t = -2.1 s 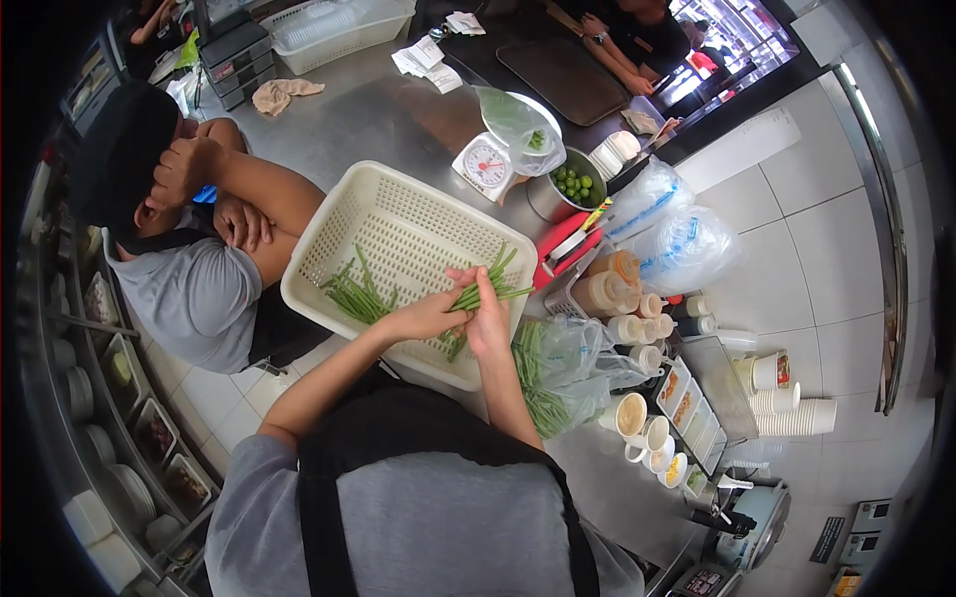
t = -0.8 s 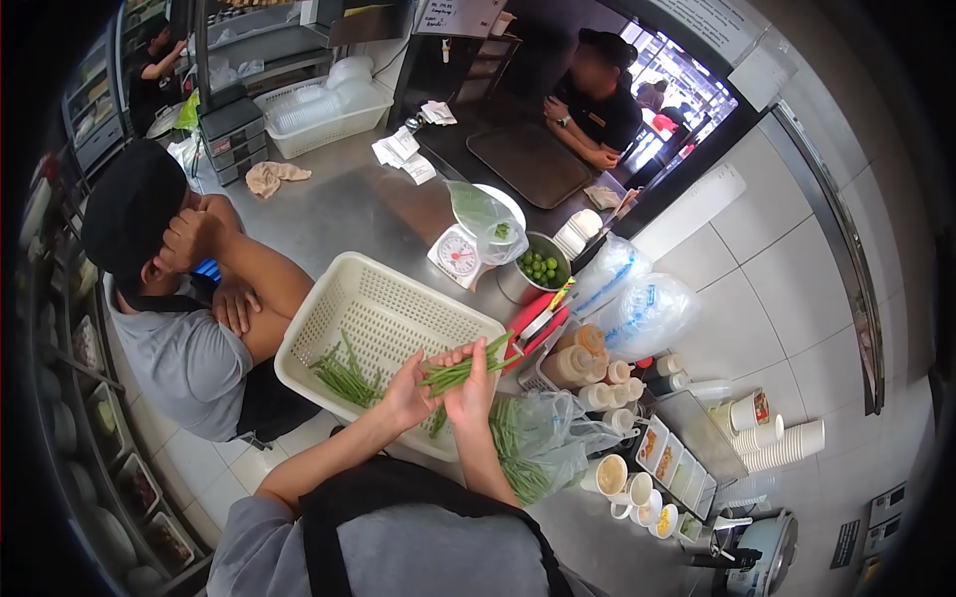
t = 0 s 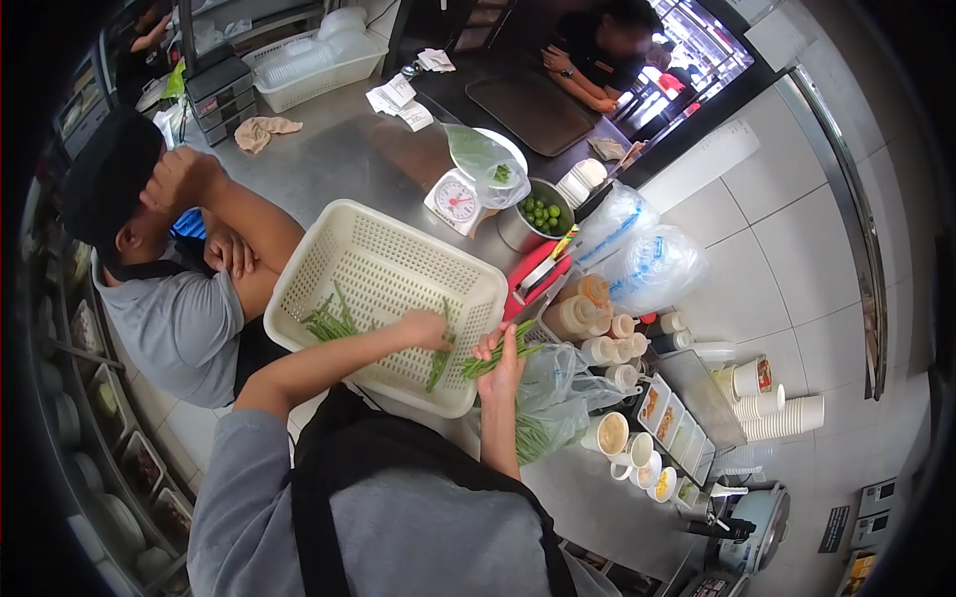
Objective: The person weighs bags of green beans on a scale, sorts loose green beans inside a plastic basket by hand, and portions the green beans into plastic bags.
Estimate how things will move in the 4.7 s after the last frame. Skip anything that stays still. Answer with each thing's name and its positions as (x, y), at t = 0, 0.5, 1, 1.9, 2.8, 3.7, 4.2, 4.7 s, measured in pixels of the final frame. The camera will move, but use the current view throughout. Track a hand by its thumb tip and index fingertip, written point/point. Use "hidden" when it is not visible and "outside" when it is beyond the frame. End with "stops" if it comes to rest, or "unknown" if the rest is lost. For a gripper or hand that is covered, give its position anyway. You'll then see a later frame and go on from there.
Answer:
large bunch of green beans: (499, 354) (494, 358) (496, 361) (489, 308) (587, 394) (622, 482) (589, 425) (458, 409)
left hand: (445, 346)/(434, 337) (462, 355)/(447, 364) (460, 334)/(460, 345) (428, 283)/(450, 286) (415, 361)/(409, 347) (573, 373)/(580, 372) (491, 191)/(505, 165) (529, 148)/(541, 122)
right hand: (515, 327)/(502, 329) (514, 333)/(502, 332) (505, 330)/(495, 330) (505, 283)/(492, 284) (611, 376)/(607, 365) (645, 477)/(646, 468) (607, 411)/(612, 397) (449, 393)/(436, 384)

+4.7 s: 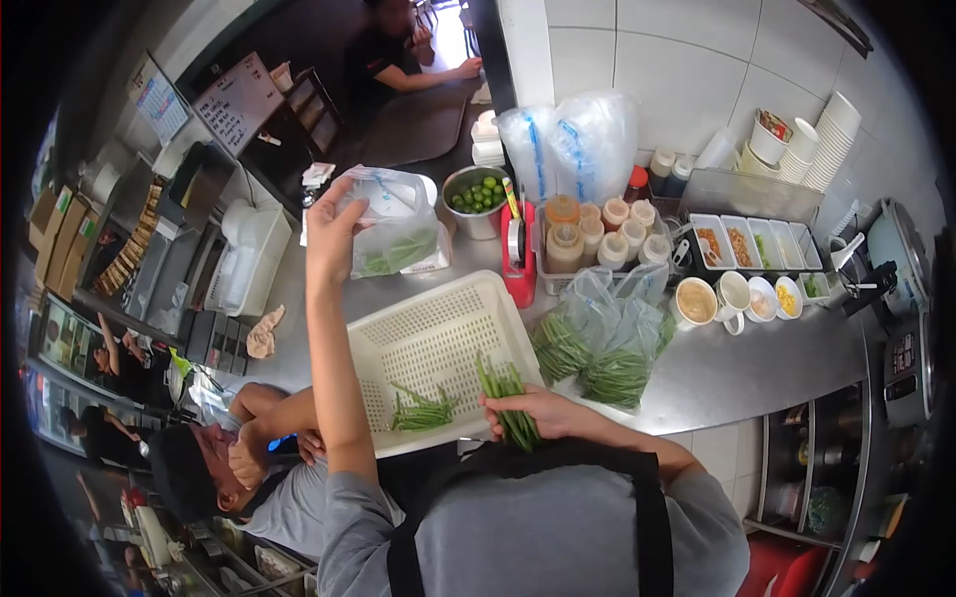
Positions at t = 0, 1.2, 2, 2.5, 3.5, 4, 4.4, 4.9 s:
clear plastic bag of green beans: (391, 228) (443, 333) (435, 320) (390, 161) (405, 217) stops
large bunch of green beans: (509, 406) (438, 341) hidden hidden hidden hidden hidden hidden
small bunch of green beans: (423, 410) (423, 410) (423, 410) (423, 410) (436, 408) (445, 397) (426, 373) (467, 332)
left hand: (363, 203)/(358, 175) (425, 366)/(437, 313) (388, 337)/(399, 271) (374, 179)/(369, 134) (412, 428)/(411, 390) (425, 408)/(424, 392) (426, 383)/(432, 386) (457, 355)/(460, 362)
right hand: (491, 401)/(479, 401) (446, 342)/(447, 339) (452, 343)/(447, 339) (566, 334)/(555, 326) (484, 380)/(486, 376) (486, 380)/(489, 377) (475, 371)/(470, 366) (445, 314)/(437, 334)

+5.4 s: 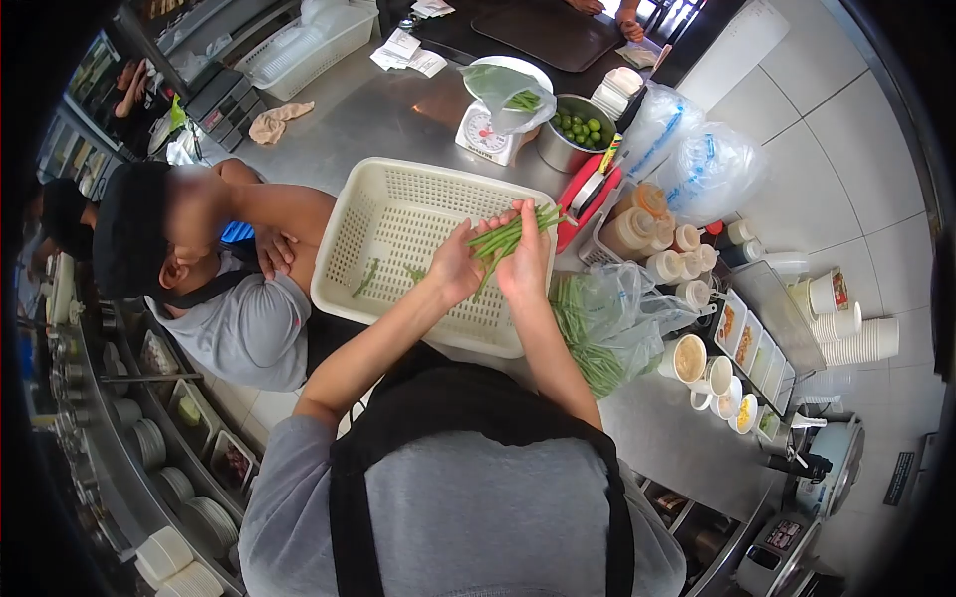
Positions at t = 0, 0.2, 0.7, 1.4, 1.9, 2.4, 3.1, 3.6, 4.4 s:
small bunch of green beans: (511, 234) (504, 247) (552, 256) (586, 318) (676, 401) (666, 357) (663, 378) (662, 384) (620, 282)
left hand: (461, 220)/(494, 223) (469, 223)/(500, 229) (440, 256)/(439, 252) (405, 267)/(408, 261) (418, 254)/(420, 246) (667, 335)/(668, 330) (682, 354)/(682, 350) (670, 297)/(667, 295) (555, 256)/(591, 278)
right hand: (534, 201)/(516, 206) (533, 206)/(515, 210) (593, 216)/(584, 222) (632, 277)/(628, 283) (735, 385)/(731, 384) (649, 347)/(650, 347) (652, 376)/(658, 371) (654, 384)/(659, 380) (644, 250)/(630, 254)

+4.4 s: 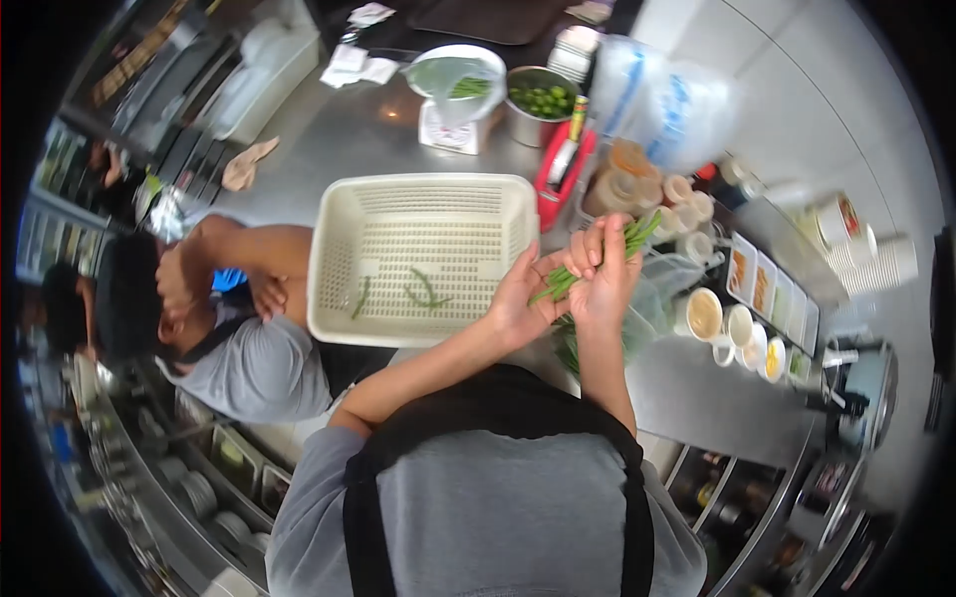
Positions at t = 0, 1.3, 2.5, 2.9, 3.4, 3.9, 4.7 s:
clear plastic bag of green beans: (459, 88) (459, 88) (459, 88) (456, 78) (431, 103) (451, 245) (448, 148)
small bunch of green beans: (597, 258) (562, 291) (511, 285) (516, 299) (527, 288) (465, 229) hidden
left hand: (531, 241)/(574, 256) (416, 307)/(421, 280) (499, 292)/(476, 282) (461, 99)/(460, 68) (420, 72)/(439, 19) (437, 268)/(468, 198) (411, 131)/(453, 65)
right hand: (617, 218)/(603, 225) (571, 253)/(558, 261) (507, 248)/(496, 262) (521, 260)/(512, 277) (529, 251)/(520, 253) (437, 235)/(443, 221) (526, 226)/(527, 191)

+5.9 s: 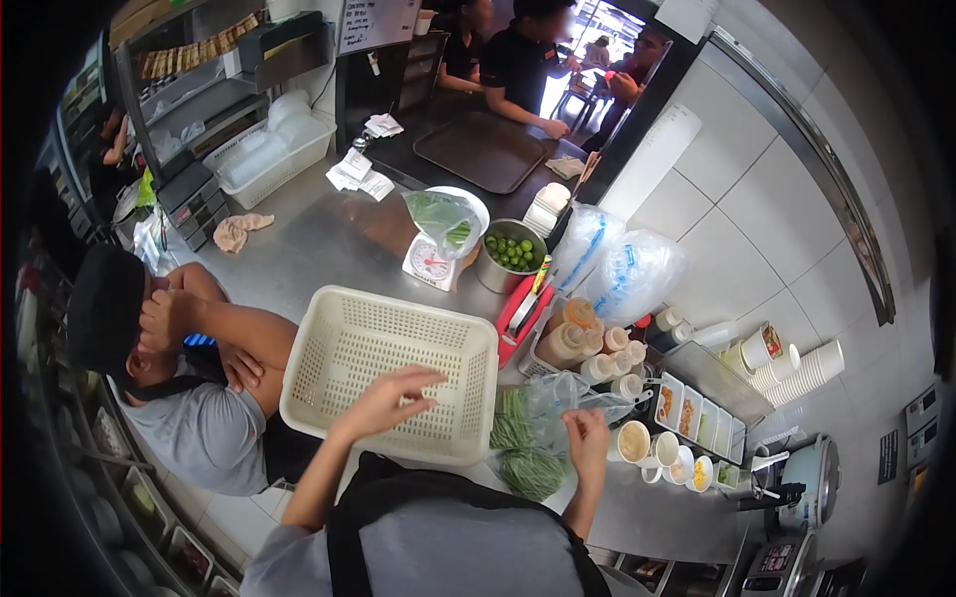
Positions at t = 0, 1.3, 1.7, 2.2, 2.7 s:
clear plastic bag of green beans: (541, 460) (453, 447) (418, 420) (408, 412) (430, 372)
left hand: (433, 407)/(445, 381) (411, 442)/(418, 429) (381, 426)/(375, 414) (400, 406)/(401, 370) (405, 349)/(416, 336)
right hand: (561, 424)/(567, 422) (480, 462)/(497, 447) (470, 415)/(469, 407) (402, 406)/(395, 403) (369, 405)/(361, 368)

